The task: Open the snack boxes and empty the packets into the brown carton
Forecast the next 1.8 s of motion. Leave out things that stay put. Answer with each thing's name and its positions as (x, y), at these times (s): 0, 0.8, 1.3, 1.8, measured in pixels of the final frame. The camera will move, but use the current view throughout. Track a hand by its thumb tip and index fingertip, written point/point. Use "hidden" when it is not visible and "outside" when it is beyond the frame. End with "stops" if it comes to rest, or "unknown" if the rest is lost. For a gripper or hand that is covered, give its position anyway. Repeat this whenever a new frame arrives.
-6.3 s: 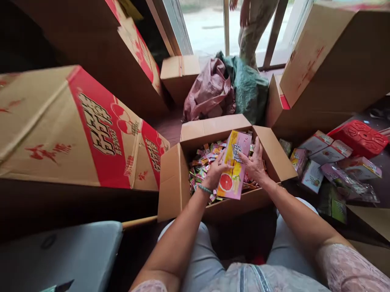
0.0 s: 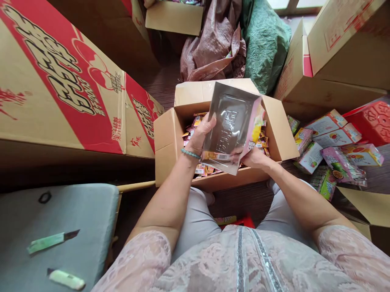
pink and yellow grapefruit snack box: (232, 128) (310, 111) outside hidden
left hand: (213, 114)/(218, 111) (262, 151)/(256, 135) (232, 157)/(229, 149) (258, 169)/(249, 157)

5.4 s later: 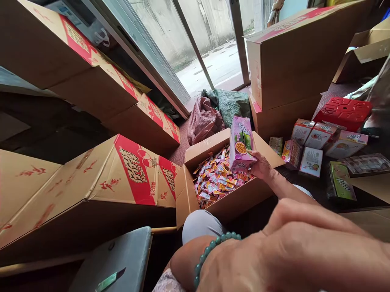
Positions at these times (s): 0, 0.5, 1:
purple passion fruit snack box: (242, 144) (226, 144) (208, 161)
right hand: (248, 153)/(244, 151) (236, 159)/(232, 158) (216, 172)/(213, 159)

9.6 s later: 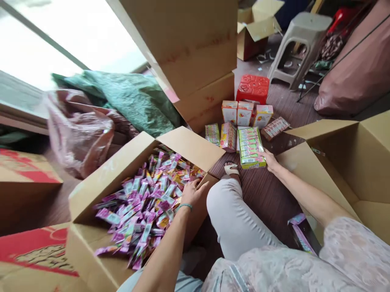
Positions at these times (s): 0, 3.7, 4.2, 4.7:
green and pink guava snack box: (250, 147) (115, 192) hidden hidden
right hand: (259, 153)/(257, 147) (134, 151)/(155, 154) unknown

